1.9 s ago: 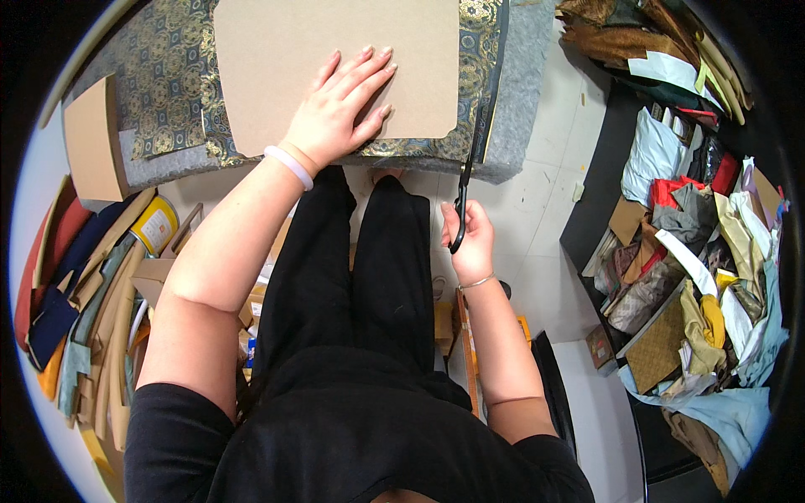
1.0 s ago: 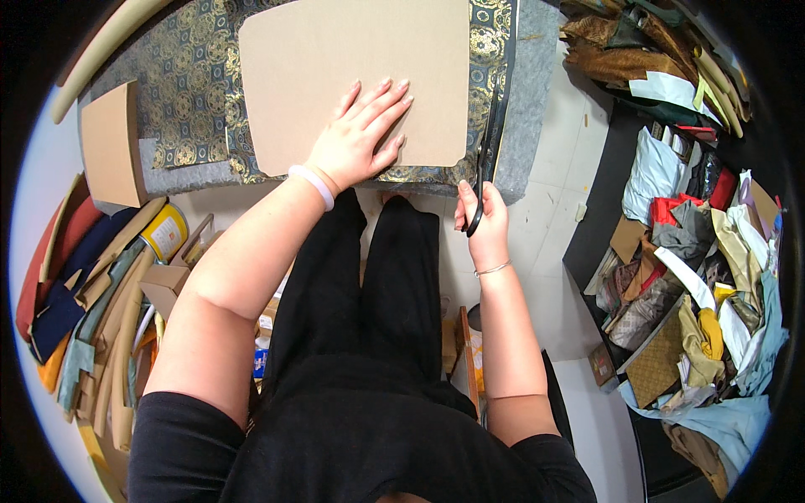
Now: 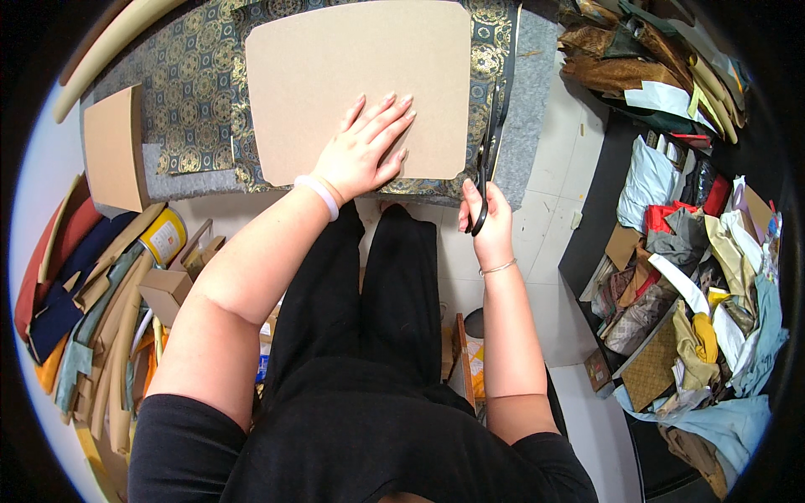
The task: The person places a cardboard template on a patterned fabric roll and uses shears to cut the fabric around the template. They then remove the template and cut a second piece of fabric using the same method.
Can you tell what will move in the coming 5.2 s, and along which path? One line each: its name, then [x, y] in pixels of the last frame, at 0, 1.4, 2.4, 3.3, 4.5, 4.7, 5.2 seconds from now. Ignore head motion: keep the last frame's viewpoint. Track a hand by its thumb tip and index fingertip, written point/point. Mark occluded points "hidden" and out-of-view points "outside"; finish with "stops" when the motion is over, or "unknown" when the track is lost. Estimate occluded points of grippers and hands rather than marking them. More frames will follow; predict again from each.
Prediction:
black shears: [484, 156] [496, 97] [501, 77] [509, 62] [519, 131] [381, 145] [559, 126]
thin fabric strip with tan backing: hidden [517, 50] [517, 50] [517, 50] [441, 179] [309, 223] [164, 125]
right hand: [465, 181]/[467, 199] [476, 120]/[483, 146] [481, 103]/[488, 130] [487, 82]/[495, 108] [466, 177]/[482, 175] [355, 216]/[372, 206] [534, 129]/[559, 134]

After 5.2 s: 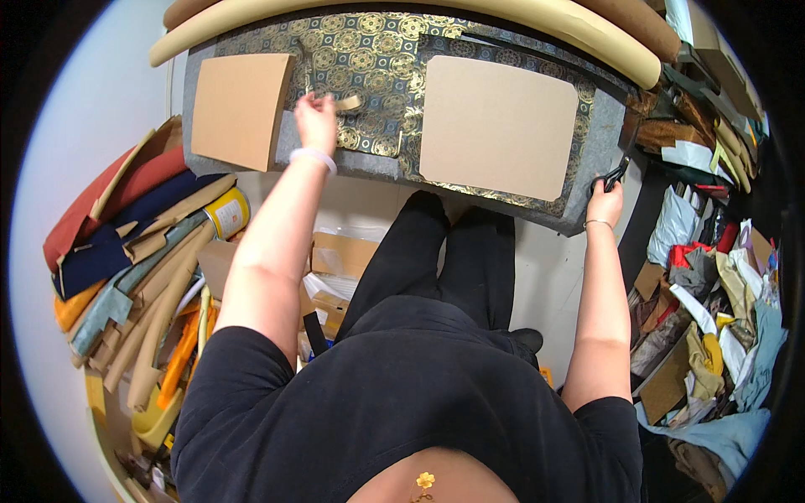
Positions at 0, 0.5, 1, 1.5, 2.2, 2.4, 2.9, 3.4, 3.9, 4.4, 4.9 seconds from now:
black shears: [615, 175] [605, 168] [598, 167] stops
beige cardboard template with rounded corners: [499, 126] [499, 126] [493, 115] [487, 128] [488, 119] [489, 120] [488, 118] [488, 118] [488, 118] [476, 120] [277, 328]
rectangular patterned fabric panel: [497, 126] [506, 127] [489, 117] [489, 117] [489, 117] [489, 117] [489, 117] [489, 117] [489, 117] [467, 119] [284, 327]
left hand: [331, 98]/[313, 98] [440, 101]/[427, 84] [426, 115]/[424, 82] [411, 109]/[422, 91] [419, 110]/[425, 84] [420, 109]/[426, 83] [419, 105]/[426, 82] [417, 105]/[424, 81] [428, 98]/[423, 96] [409, 150]/[405, 128] [202, 363]/[191, 355]
right hand: [598, 175]/[613, 181] [581, 185]/[598, 187] [573, 191]/[587, 189] [537, 178]/[556, 172] [530, 171]/[551, 161] [529, 169]/[549, 159] [530, 171]/[548, 162] [527, 172]/[545, 163] [521, 170]/[543, 160] [514, 160]/[552, 145] [406, 128]/[364, 103]

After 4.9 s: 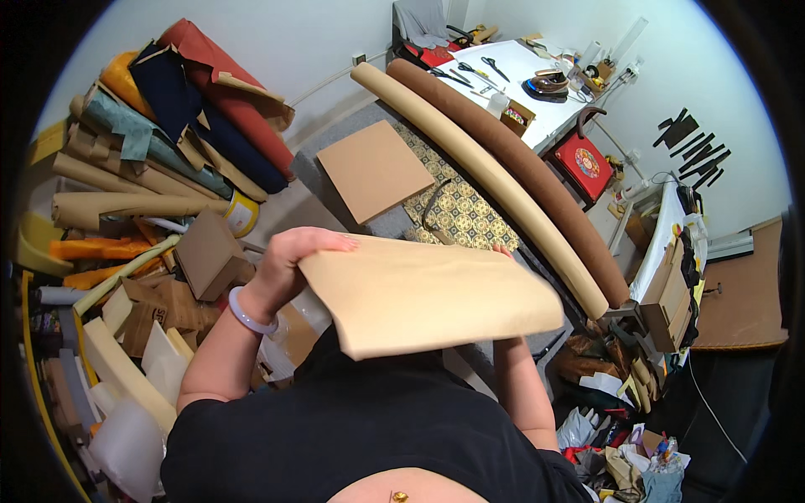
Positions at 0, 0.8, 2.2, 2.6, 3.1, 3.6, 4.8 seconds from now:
beige cardboard template with rounded corners: [428, 292] [342, 148] [356, 93] [437, 33] [488, 27] [469, 91] [469, 80]
rectangular patterned fabric panel: [428, 296] [344, 148] [355, 93] [433, 34] [486, 34] [469, 91] [469, 80]
left hand: [334, 261]/[347, 248] [304, 143]/[312, 145] [335, 83]/[340, 88] [410, 34]/[416, 38] [463, 35]/[469, 41] [445, 90]/[446, 95] [327, 170]/[341, 157]
right hand: [522, 265]/[505, 246] [388, 187]/[391, 190] [339, 151]/[348, 157] [347, 155]/[354, 162] [320, 174]/[326, 180] [283, 185]/[286, 193] [418, 218]/[423, 222]

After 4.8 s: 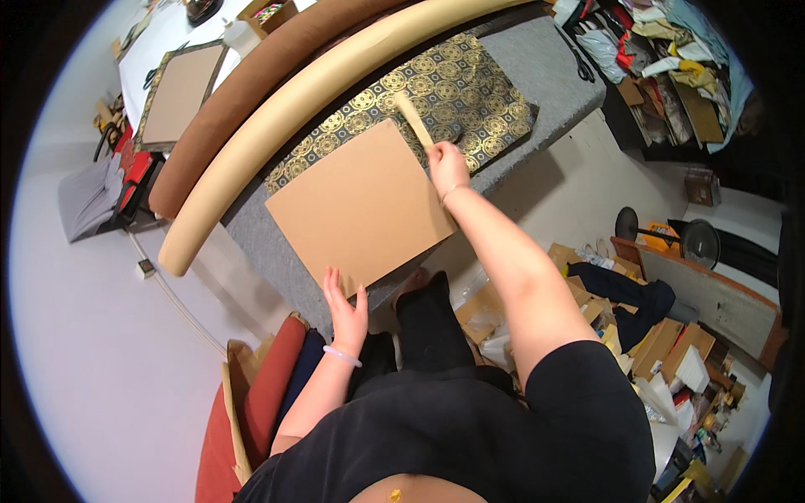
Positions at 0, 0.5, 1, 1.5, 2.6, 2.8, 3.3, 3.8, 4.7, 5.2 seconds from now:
black shears: [577, 58] [577, 58] [577, 58] [577, 58] [577, 58] [575, 55] [569, 56] [558, 57] [566, 70] [566, 82]
thin fabric strip with tan backing: [425, 138] [311, 278] [171, 108] [370, 165] hidden hidden hidden hidden hidden hidden
left hand: [363, 288]/[336, 269] [305, 264]/[319, 260] [185, 100]/[194, 115] [367, 156]/[380, 172] [401, 124]/[382, 119] [531, 136]/[512, 127] [541, 143]/[526, 135] [448, 231]/[445, 237] [507, 144]/[507, 144] [514, 140]/[517, 146]
right hand: [430, 152]/[434, 147] [351, 308]/[340, 292] [508, 231]/[508, 219] [580, 141]/[581, 140] [597, 111]/[598, 106] [582, 81]/[585, 74] [565, 80]/[570, 73] [561, 83]/[559, 80] [576, 87]/[575, 92] [577, 93]/[578, 95]

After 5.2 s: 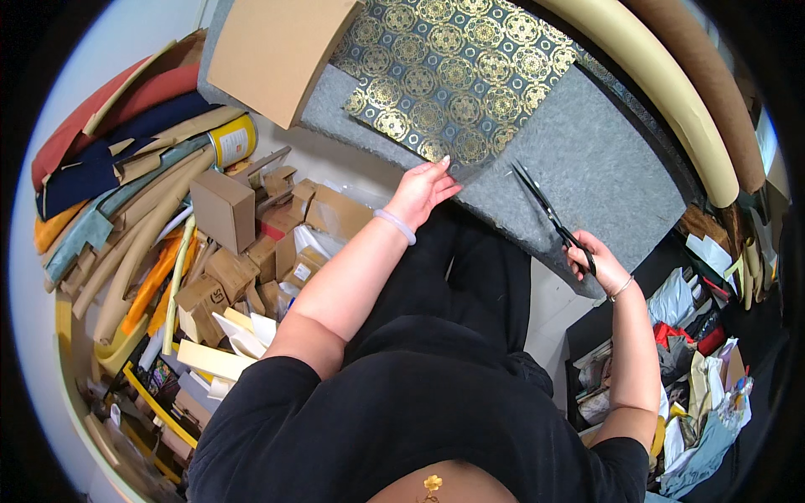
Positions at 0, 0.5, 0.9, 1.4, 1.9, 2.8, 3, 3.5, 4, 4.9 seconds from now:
black shears: [552, 216] [532, 190] [521, 182] [520, 185] [519, 185] [502, 174] [492, 164] [488, 157] [470, 141] [421, 110]
wide patterned fabric strip: hidden hidden hidden hidden hidden hidden hidden [428, 142] [434, 138] [445, 138]
large patterned fabric sheet: [447, 75] [447, 75] [447, 75] [447, 75] [447, 75] [451, 90] [454, 86] [457, 73] [457, 66] [435, 38]
left hand: [448, 158]/[447, 167] [446, 159]/[448, 170] [448, 163]/[448, 172] [447, 163]/[447, 171] [447, 163]/[447, 170] [447, 163]/[452, 171] [449, 165]/[456, 172] [455, 165]/[460, 175] [456, 167]/[463, 176] [461, 173]/[469, 181]
right hand: [566, 248]/[567, 251] [542, 218]/[551, 217] [536, 212]/[547, 212] [535, 216]/[547, 215] [532, 217]/[545, 217] [520, 208]/[534, 209] [511, 196]/[524, 196] [509, 192]/[522, 189] [494, 171]/[507, 171] [445, 137]/[464, 138]

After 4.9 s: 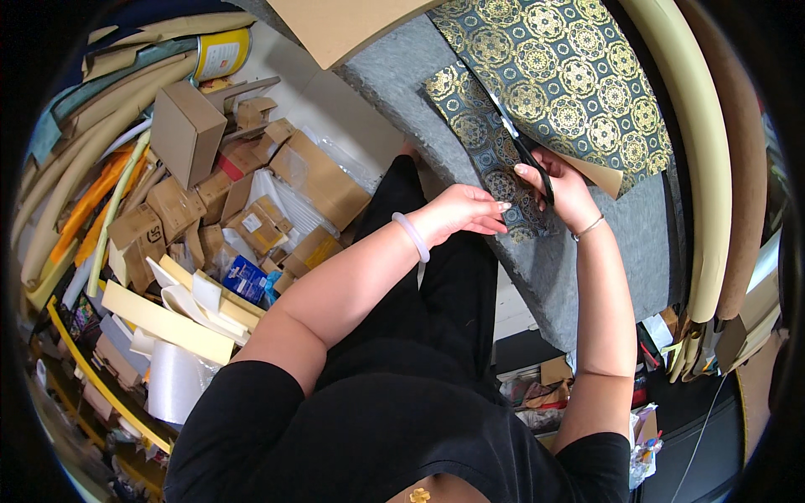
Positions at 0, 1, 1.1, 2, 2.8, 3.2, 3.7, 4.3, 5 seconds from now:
black shears: [512, 131] [601, 247] [601, 245] [594, 225] [605, 232] [582, 226] [579, 227] [582, 240] [587, 233]
tan rectangular cardboard sheet: [340, 15] [340, 15] [340, 15] outside outside outside outside outside [323, 17]
cream fabric roll: [677, 63] [677, 63] [677, 63] [677, 63] [651, 19] [654, 44] [644, 53] [646, 26] outside
left hand: [505, 207]/[504, 214] outside unknown
right hand: [514, 167]/[528, 175] [566, 251]/[575, 265] [567, 247]/[574, 262] [402, 37]/[415, 54] [590, 208]/[610, 238] [557, 213]/[560, 233] [554, 213]/[559, 231] [563, 235]/[574, 255] [381, 76]/[412, 79]

